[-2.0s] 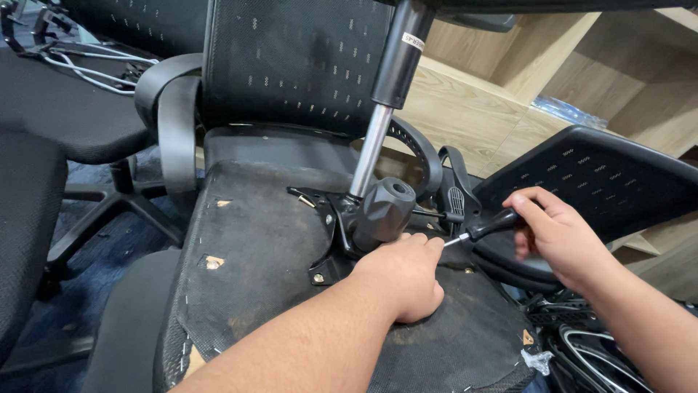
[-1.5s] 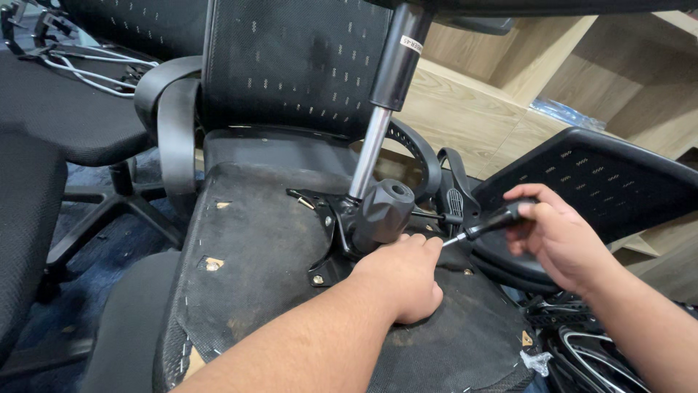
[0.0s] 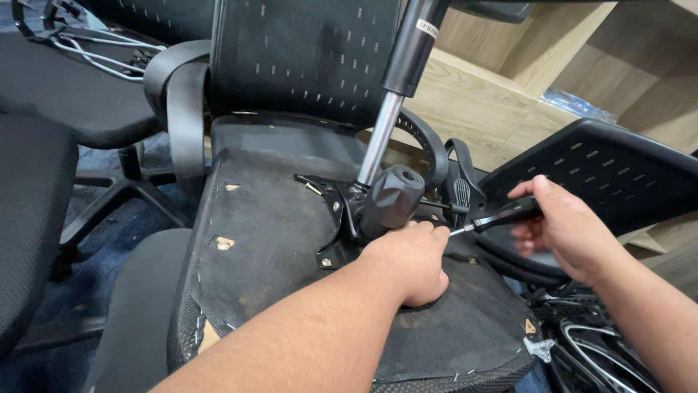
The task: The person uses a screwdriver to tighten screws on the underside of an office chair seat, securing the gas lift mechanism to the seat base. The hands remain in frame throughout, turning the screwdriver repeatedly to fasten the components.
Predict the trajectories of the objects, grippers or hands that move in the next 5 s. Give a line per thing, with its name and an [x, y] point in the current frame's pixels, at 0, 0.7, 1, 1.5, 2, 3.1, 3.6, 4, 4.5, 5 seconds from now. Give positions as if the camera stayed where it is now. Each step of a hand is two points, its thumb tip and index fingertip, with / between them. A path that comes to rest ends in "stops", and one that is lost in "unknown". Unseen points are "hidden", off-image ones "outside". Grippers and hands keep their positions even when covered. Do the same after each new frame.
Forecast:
right hand: [533, 178]/[509, 195] [536, 203]/[526, 188] [535, 190]/[528, 178] [530, 212]/[537, 182] [536, 209]/[537, 185] [538, 202]/[526, 186] [537, 199]/[526, 183] [541, 204]/[533, 182] [542, 182]/[523, 181] [536, 184]/[520, 192]

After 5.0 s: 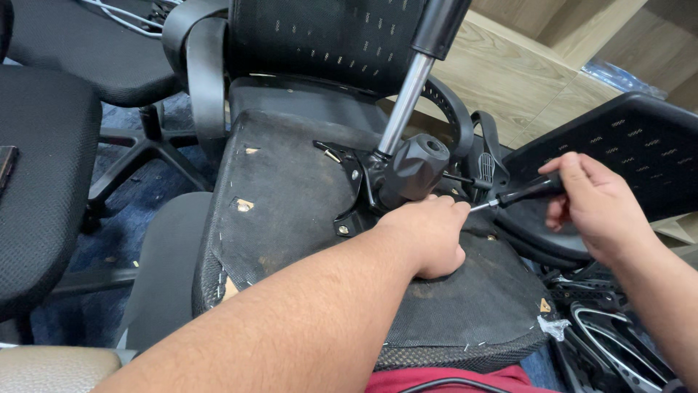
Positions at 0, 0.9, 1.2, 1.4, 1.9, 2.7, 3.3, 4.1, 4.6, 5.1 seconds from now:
black-handled screwdriver: [523, 192] [523, 191] [523, 190] [524, 189] [524, 188] [524, 190] [516, 191] [507, 193] stops
right hand: [563, 161]/[545, 170] [562, 160]/[545, 164] [573, 162]/[553, 164] [558, 167]/[548, 162] [569, 183]/[560, 163] [568, 177]/[564, 160] [561, 165]/[546, 165] [535, 187]/[533, 173] [552, 186]/[540, 175] [537, 166]/[528, 178]

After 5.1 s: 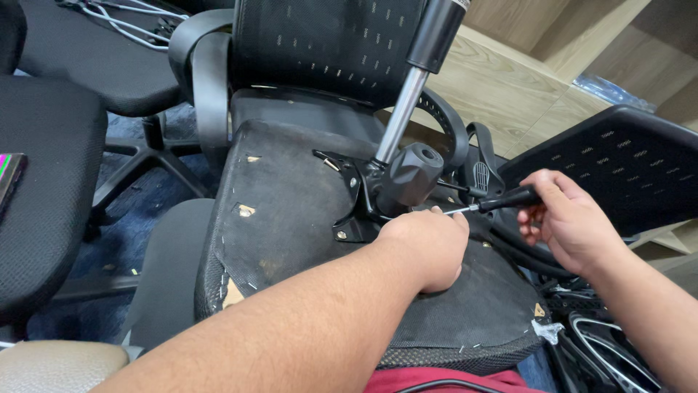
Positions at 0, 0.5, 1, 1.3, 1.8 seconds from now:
left hand: [449, 265]/[446, 228] [450, 265]/[449, 227] [445, 260]/[449, 234] [446, 257]/[450, 237] [469, 244]/[450, 241]
right hand: [531, 175]/[522, 187] [542, 190]/[536, 177] [545, 195]/[535, 187] [529, 189]/[524, 189] [532, 194]/[524, 184]

